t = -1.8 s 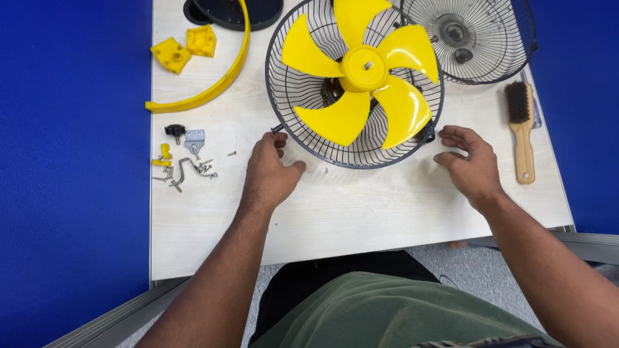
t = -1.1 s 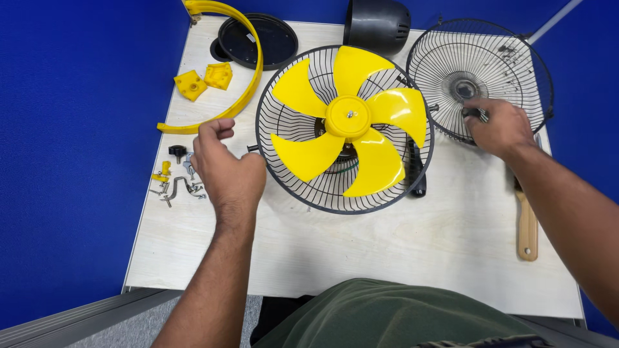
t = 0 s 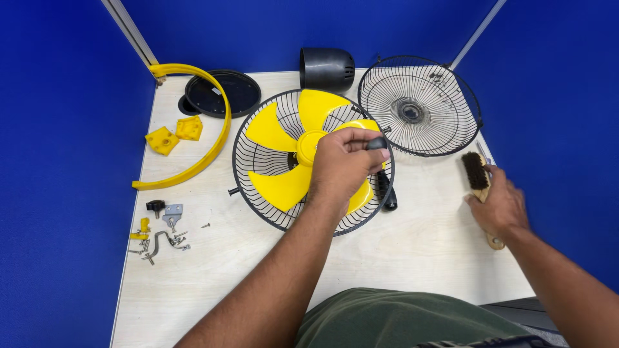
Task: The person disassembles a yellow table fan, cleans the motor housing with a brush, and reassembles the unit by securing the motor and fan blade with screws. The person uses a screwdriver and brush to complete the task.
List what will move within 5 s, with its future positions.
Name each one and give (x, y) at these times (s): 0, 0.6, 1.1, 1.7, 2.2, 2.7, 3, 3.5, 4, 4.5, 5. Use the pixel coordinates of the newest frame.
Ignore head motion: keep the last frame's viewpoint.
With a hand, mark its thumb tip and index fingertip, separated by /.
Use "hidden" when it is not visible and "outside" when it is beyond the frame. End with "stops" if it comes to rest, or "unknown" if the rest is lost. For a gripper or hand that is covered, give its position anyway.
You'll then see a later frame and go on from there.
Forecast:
black round blade cap nut: (376, 144) (381, 117) hidden hidden hidden (342, 111) hidden hidden hidden (418, 103) (391, 96)
wooden-handled brush: (482, 195) (452, 143) (426, 101) (417, 118) (396, 121) (401, 94) (366, 123) (381, 127) (436, 115) (476, 111) (464, 120)
left hand: (388, 152)/(380, 136) (379, 107)/(381, 101) (386, 88)/(397, 82) (377, 87)/(397, 89) (364, 82)/(381, 88) (332, 87)/(348, 81) (314, 83)/(342, 80) (326, 73)/(365, 71) (388, 64)/(423, 73) (396, 69)/(438, 78) (370, 65)/(411, 71)
right hand: (468, 200)/(493, 167) (438, 150)/(452, 117) (424, 126)/(431, 88) (416, 145)/(419, 111) (396, 144)/(397, 110) (406, 126)/(410, 81) (376, 150)/(373, 111) (385, 153)/(382, 111) (430, 144)/(440, 103) (476, 139)/(482, 101) (480, 117)/(452, 123)

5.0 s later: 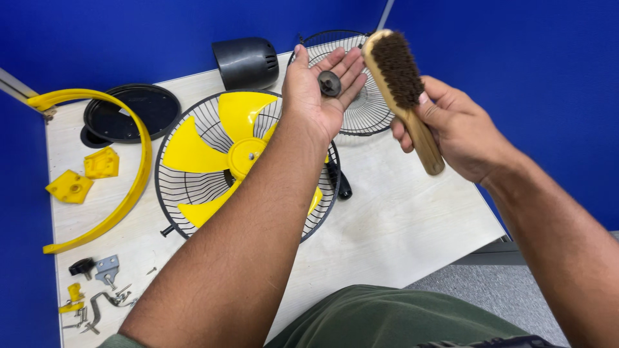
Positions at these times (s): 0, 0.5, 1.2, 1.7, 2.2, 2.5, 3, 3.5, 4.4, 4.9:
black round blade cap nut: (329, 83) (331, 87) (334, 94) (346, 87) (308, 100) (216, 136) (236, 171) (231, 176) stops
wooden-handled brush: (403, 100) (369, 94) (385, 109) (402, 111) (424, 166) (407, 173) (387, 203) (335, 287) stops
fan assembly with yellow blades, grille and motor: (247, 171) (247, 171) (247, 171) (247, 171) (247, 171) (247, 171) (247, 171) (238, 186) stops
left hand: (299, 53)/(343, 53) (317, 72)/(339, 68) (291, 58)/(349, 57) (309, 57)/(357, 61) (301, 76)/(315, 67) (228, 130)/(220, 107) (259, 159)/(254, 140) (256, 174)/(221, 118) (270, 188)/(234, 141) (271, 187)/(239, 144)
right hand: (419, 92)/(394, 103) (381, 90)/(359, 92) (394, 104)/(372, 123) (406, 112)/(380, 123) (437, 149)/(415, 160) (414, 185)/(415, 162) (330, 145)/(323, 126) (263, 170)/(257, 152) (262, 167)/(262, 146) (265, 164)/(258, 147)

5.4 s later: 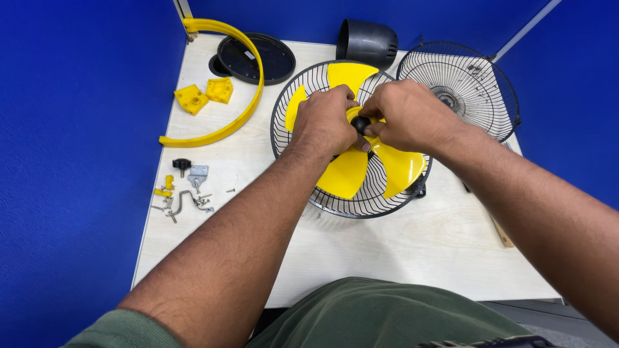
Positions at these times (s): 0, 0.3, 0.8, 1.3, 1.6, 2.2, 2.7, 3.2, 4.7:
fan assembly with yellow blades, grille and motor: (351, 138) (353, 139) (355, 135) (353, 137) (353, 136) (353, 134) (358, 135) (350, 141) (353, 103)
left hand: (368, 153)/(348, 103) (368, 155)/(348, 104) (370, 147)/(351, 102) (371, 151)/(352, 105) (371, 146)/(351, 102) (371, 147)/(349, 106) (373, 141)/(348, 99) (324, 93)/(314, 65) (323, 150)/(345, 80)
right hand: (370, 134)/(366, 113) (364, 138)/(363, 120) (363, 132)/(368, 119) (366, 131)/(367, 116) (365, 128)/(373, 122) (364, 128)/(365, 114) (418, 99)/(414, 88) (424, 170)/(435, 144) (410, 113)/(361, 119)

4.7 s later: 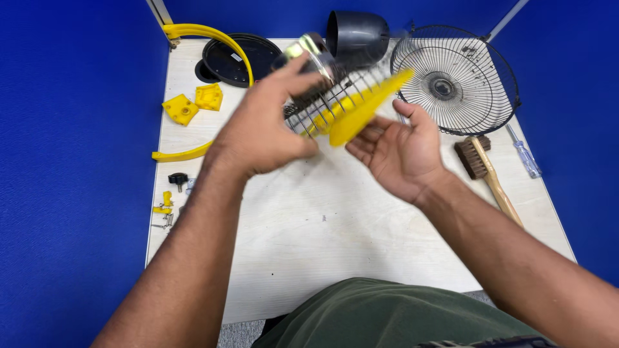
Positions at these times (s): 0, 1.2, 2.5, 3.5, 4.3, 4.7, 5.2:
fan assembly with yellow blades, grille and motor: (339, 95) (318, 151) (326, 147) (326, 147) (324, 164) stops
bent metal bracket: (182, 202) (182, 202) (182, 227) (321, 142) (355, 109) stops
left hand: (309, 148)/(325, 74) (313, 240)/(329, 200) (189, 238)/(190, 219) (311, 149)/(309, 133) (355, 133)/(349, 53) (357, 151)/(340, 72) (358, 149)/(337, 73)
right hand: (395, 100)/(347, 111) (344, 190)/(355, 157) (365, 190)/(367, 166) (363, 164)/(362, 143) (354, 125)/(355, 117) stops

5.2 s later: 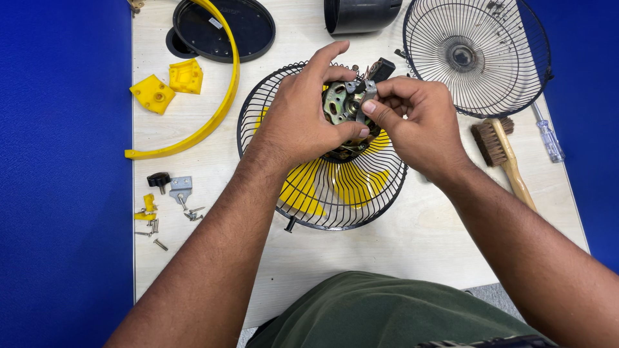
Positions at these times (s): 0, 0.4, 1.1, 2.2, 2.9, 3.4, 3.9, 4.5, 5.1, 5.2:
left hand: (367, 137)/(346, 43) (365, 143)/(351, 47) (357, 149)/(350, 70) (360, 149)/(347, 107) (359, 133)/(346, 107) (351, 122)/(342, 112) (348, 120)/(341, 113) (345, 116)/(339, 114) stops
right hand: (367, 107)/(364, 101) (368, 108)/(364, 101) (369, 108)/(367, 101) (369, 116)/(373, 103) (381, 94)/(370, 81) (372, 105)/(367, 85) (379, 113)/(379, 90) (376, 110)/(374, 85) (369, 117)/(371, 98) (361, 119)/(370, 97)

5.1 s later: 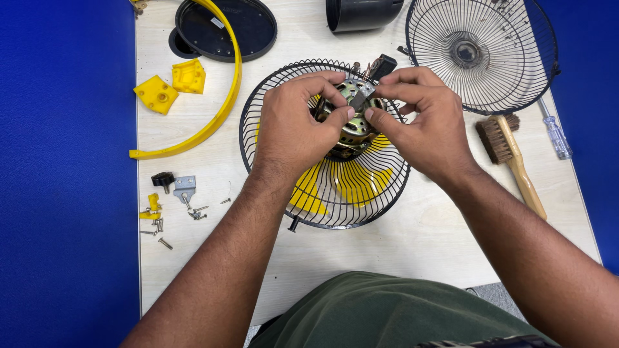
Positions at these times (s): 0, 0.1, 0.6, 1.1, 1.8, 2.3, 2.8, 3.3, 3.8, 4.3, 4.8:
bent metal bracket: (358, 100) (359, 100) (362, 98) (362, 99) (364, 98) (366, 98) (364, 99) (375, 89) (364, 93) (360, 91) (360, 89)
left hand: (347, 113)/(341, 111) (346, 113)/(342, 109) (357, 130)/(348, 97) (358, 131)/(348, 94) (360, 134)/(340, 71) (361, 135)/(341, 72) (360, 134)/(340, 72) (361, 132)/(343, 74) (344, 102)/(347, 91) (335, 90)/(345, 81) (338, 91)/(343, 78)
right hand: (370, 115)/(372, 96) (362, 117)/(371, 94) (359, 100)/(366, 87) (363, 100)/(367, 87) (357, 111)/(366, 85) (356, 113)/(373, 78) (354, 112)/(376, 91) (366, 99)/(382, 89) (367, 110)/(383, 96) (375, 115)/(380, 100) (377, 115)/(381, 103)

